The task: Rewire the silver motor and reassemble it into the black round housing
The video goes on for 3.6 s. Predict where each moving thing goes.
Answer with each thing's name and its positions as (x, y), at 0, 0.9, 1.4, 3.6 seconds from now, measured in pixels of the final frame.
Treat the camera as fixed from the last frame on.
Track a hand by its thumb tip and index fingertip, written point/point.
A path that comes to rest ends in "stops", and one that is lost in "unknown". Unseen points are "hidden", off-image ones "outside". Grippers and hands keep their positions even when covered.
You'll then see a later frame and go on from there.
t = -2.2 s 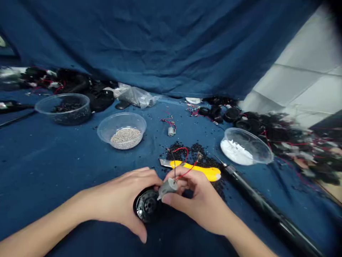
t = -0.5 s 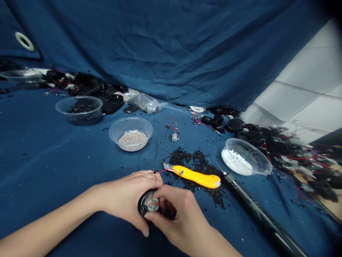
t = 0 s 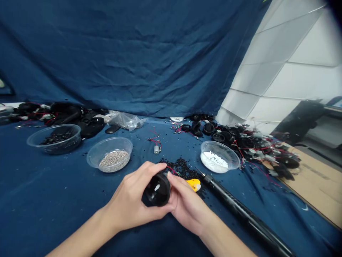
black round housing: (157, 190) (147, 203) (147, 208) (109, 206)
silver motor with wires: (157, 188) (146, 200) (146, 205) (109, 205)
black electric screwdriver: (240, 213) (240, 213) (240, 213) (258, 232)
left hand: (168, 202)/(168, 167) (160, 214)/(159, 186) (159, 227)/(157, 196) (88, 202)/(144, 213)
right hand: (170, 171)/(165, 180) (153, 200)/(145, 197) (151, 208)/(148, 209) (210, 184)/(212, 182)

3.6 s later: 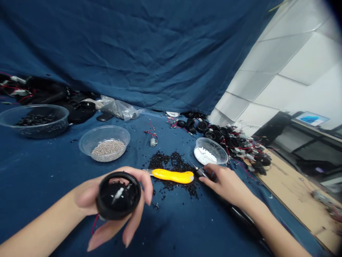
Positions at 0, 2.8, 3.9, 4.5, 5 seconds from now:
black round housing: (119, 195) hidden (104, 170) stops
silver motor with wires: (119, 193) hidden (95, 183) stops
black electric screwdriver: (239, 215) (199, 223) stops
right hand: (202, 176)/(204, 174) (166, 177)/(163, 180) (165, 182)/(159, 187) (164, 181)/(158, 186) (162, 180)/(159, 186)

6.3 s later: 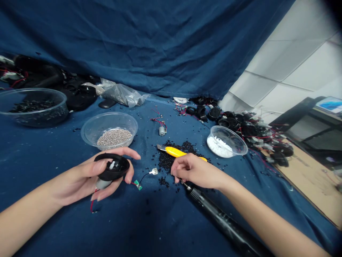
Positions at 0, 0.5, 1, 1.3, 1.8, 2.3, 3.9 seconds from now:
black round housing: (113, 166) (113, 166) (113, 166) (114, 166) (114, 166) (114, 166) (126, 180)
silver motor with wires: (103, 183) (103, 183) (103, 183) (102, 184) (104, 183) (103, 183) (126, 180)
right hand: (176, 176)/(174, 178) (175, 176)/(174, 178) (177, 177)/(174, 179) (177, 177)/(175, 179) (177, 178)/(175, 180) (176, 178)/(175, 179) (231, 233)/(227, 213)

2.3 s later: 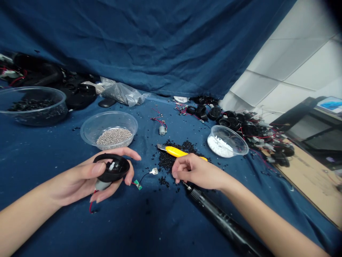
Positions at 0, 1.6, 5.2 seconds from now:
black round housing: (113, 166) (125, 180) (136, 211)
silver motor with wires: (102, 183) (125, 180) (138, 205)
left hand: (110, 163)/(140, 159) (141, 201)/(146, 162) (139, 214)/(151, 198)
right hand: (176, 177)/(175, 179) (231, 233)/(227, 213) unknown

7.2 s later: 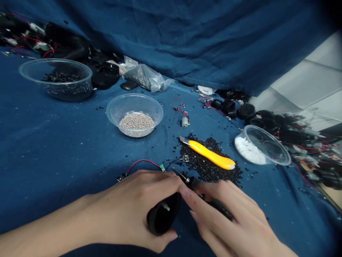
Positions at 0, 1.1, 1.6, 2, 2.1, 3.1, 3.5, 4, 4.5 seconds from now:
black round housing: (164, 213) (164, 219) (164, 225) (164, 228) (164, 229) (151, 177) (149, 163) (152, 168) (153, 170)
silver motor with wires: (166, 207) (166, 212) (167, 220) (166, 222) (167, 223) (151, 175) (150, 162) (152, 167) (153, 168)
black electric screwdriver: (220, 209) (242, 229) stops
left hand: (168, 227)/(179, 203) (173, 241)/(189, 208) outside/(194, 224) outside/(191, 223) outside/(193, 222) (166, 196)/(172, 168) (168, 179)/(168, 154) (169, 187)/(169, 158) (169, 191)/(170, 162)
right hand: (205, 209)/(181, 190) (206, 207)/(183, 184) (209, 211)/(180, 195) (209, 211)/(187, 194) (210, 210)/(187, 195) (193, 174)/(187, 177) (194, 168)/(195, 173) (183, 165)/(187, 168) (182, 171)/(182, 173)

